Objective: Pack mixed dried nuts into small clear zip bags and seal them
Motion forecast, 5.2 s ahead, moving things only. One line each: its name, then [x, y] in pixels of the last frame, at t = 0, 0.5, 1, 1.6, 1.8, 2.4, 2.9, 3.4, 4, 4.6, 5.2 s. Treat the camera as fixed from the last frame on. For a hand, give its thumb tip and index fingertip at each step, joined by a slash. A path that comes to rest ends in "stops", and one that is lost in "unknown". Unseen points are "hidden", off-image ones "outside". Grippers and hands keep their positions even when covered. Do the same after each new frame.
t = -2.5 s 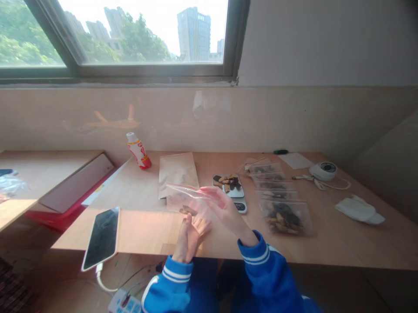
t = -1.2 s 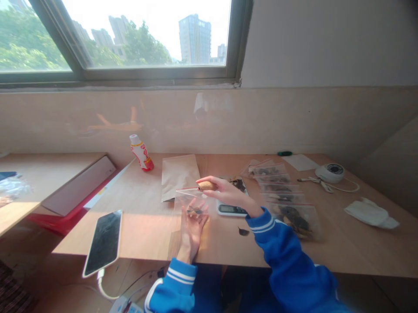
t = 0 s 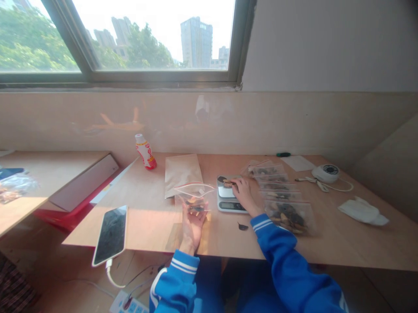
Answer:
clear zip bag of dried pieces: [195, 202] [196, 201] [195, 201] [196, 201] [197, 200] [196, 201] [197, 202] [198, 201] [198, 203] [219, 226] [223, 226]
bunch of tan dried slices: [229, 183] [221, 178] hidden hidden hidden hidden hidden hidden hidden hidden hidden
small brown dried pieces: hidden hidden [232, 182] [230, 186] [236, 181] [204, 185] hidden hidden hidden hidden hidden
dark round dried slice: [221, 179] [221, 179] [221, 179] [221, 179] [221, 179] [221, 179] [221, 179] [215, 168] hidden hidden hidden
left hand: [185, 202]/[195, 199] [188, 202]/[197, 198] [187, 202]/[196, 196] [188, 203]/[195, 196] [188, 202]/[195, 196] [189, 202]/[198, 197] [189, 203]/[197, 197] [188, 202]/[197, 197] [190, 204]/[198, 197] [195, 212]/[198, 209] [194, 215]/[197, 209]
right hand: [235, 186]/[231, 182] [221, 170]/[217, 171] [202, 177]/[196, 178] [231, 184]/[227, 184] [236, 180]/[231, 178] [201, 192]/[196, 181] [224, 178]/[220, 175] [215, 172]/[213, 167] [219, 198]/[218, 194] [249, 209]/[240, 202] [253, 212]/[243, 206]

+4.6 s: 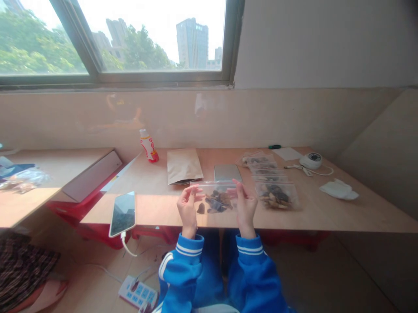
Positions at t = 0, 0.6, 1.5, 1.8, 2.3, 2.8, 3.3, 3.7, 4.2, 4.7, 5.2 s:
clear zip bag of dried pieces: [215, 198] [219, 198] [228, 194] [229, 196] [229, 199] [226, 200] [228, 201] [226, 203] stops
left hand: [195, 187]/[197, 187] [194, 188]/[197, 186] [207, 186]/[209, 186] [207, 188]/[207, 189] [205, 189]/[204, 191] [208, 192]/[206, 192] [211, 193]/[209, 194] [212, 195]/[209, 192] [214, 195]/[211, 195] [219, 198]/[218, 200] [219, 198]/[217, 195]
right hand: [239, 183]/[233, 180] [242, 185]/[234, 183] [247, 185]/[244, 184] [248, 186]/[245, 185] [248, 186]/[245, 188] [240, 190]/[236, 188] [245, 189]/[242, 191] [238, 194]/[234, 192] [237, 191]/[236, 192] [231, 197]/[229, 198] [231, 195]/[229, 194]

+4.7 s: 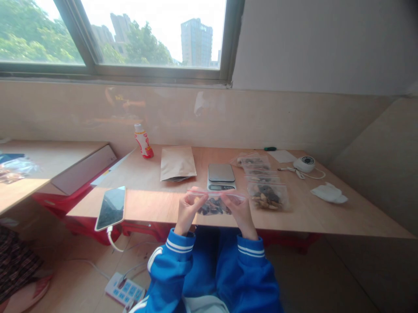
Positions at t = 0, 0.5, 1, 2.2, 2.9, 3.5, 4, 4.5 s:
clear zip bag of dried pieces: [214, 203] [213, 203] [214, 203] [212, 203] [266, 204] [268, 201] stops
brown paper pouch with red label: [178, 163] [178, 163] [178, 163] [178, 163] [178, 163] [181, 169] [179, 180] [178, 179]
left hand: [208, 195]/[208, 197] [208, 195]/[206, 192] [208, 193]/[206, 195] [199, 187]/[205, 196] [177, 180]/[176, 167] [173, 171]/[176, 164] [178, 196]/[185, 183] [176, 190]/[182, 180]
right hand: [220, 195]/[218, 196] [220, 193]/[219, 191] [221, 192]/[220, 193] [224, 188]/[215, 192] [271, 200]/[283, 192] [182, 189]/[174, 189] unknown

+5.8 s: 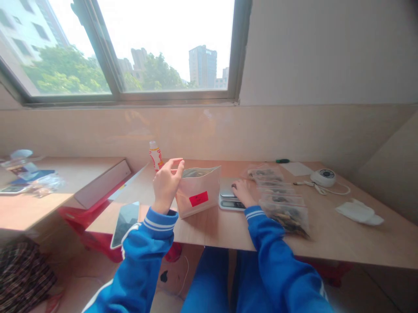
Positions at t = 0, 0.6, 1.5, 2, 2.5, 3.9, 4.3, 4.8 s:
clear zip bag of dried pieces: [289, 220] [289, 220] [287, 220] [267, 211] [206, 212] [212, 217] stops
brown paper pouch with red label: [198, 191] [198, 193] [196, 179] [196, 173] stops
left hand: [182, 163]/[182, 162] [187, 192]/[172, 181] unknown
right hand: [234, 186]/[231, 186] [213, 166]/[205, 162] [295, 213]/[291, 209] [277, 202]/[275, 208] [211, 208]/[209, 213] [215, 211]/[214, 219] [215, 210]/[215, 217] [215, 209]/[218, 216]

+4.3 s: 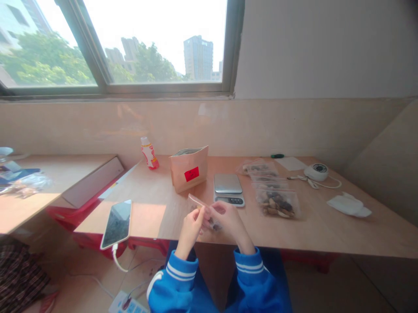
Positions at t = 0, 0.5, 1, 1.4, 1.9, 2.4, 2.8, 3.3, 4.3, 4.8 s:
clear zip bag of dried pieces: [206, 216] [207, 217] [205, 215] [222, 207] [218, 209] [213, 208] [210, 209] [206, 204] [194, 200] [195, 202]
dark oval dried piece: hidden hidden hidden hidden hidden hidden [218, 206] [227, 197] hidden hidden
left hand: [206, 207]/[208, 218] [207, 208]/[210, 215] [208, 209]/[208, 218] [204, 210]/[205, 220] [207, 210]/[210, 200] [207, 210]/[207, 197] [214, 221]/[209, 200] [208, 208]/[204, 198] [199, 210]/[192, 201] [205, 211]/[193, 197]
right hand: [208, 208]/[208, 214] [208, 207]/[212, 214] [210, 202]/[211, 208] [240, 191]/[239, 195] [236, 191]/[235, 190] [220, 208]/[213, 198] [214, 209]/[207, 198] [225, 199]/[225, 194] [190, 155]/[187, 144] [206, 194]/[200, 195]

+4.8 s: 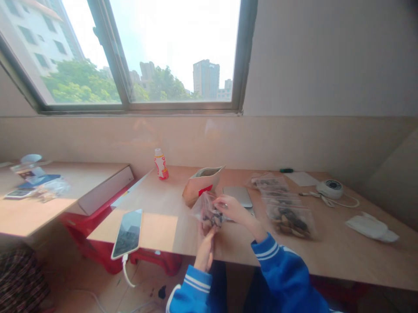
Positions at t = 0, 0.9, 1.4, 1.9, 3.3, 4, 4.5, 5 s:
clear zip bag of dried pieces: [208, 214] [205, 211] [210, 209] [205, 213] [199, 210] [204, 214] [202, 216] [201, 218]
thin brown dried slice: hidden hidden [218, 213] [212, 199] [204, 170] hidden hidden hidden
left hand: [216, 224]/[203, 209] [207, 224]/[204, 209] [214, 223]/[213, 212] [207, 220]/[205, 213] [190, 219]/[195, 210] [200, 219]/[198, 211] [202, 220]/[201, 212] [202, 221]/[201, 215]
right hand: [217, 207]/[211, 207] [215, 227]/[206, 212] [214, 223]/[206, 218] [216, 202]/[211, 199] [209, 172]/[206, 177] [207, 216]/[200, 213] [205, 218]/[201, 215] [207, 218]/[202, 211]

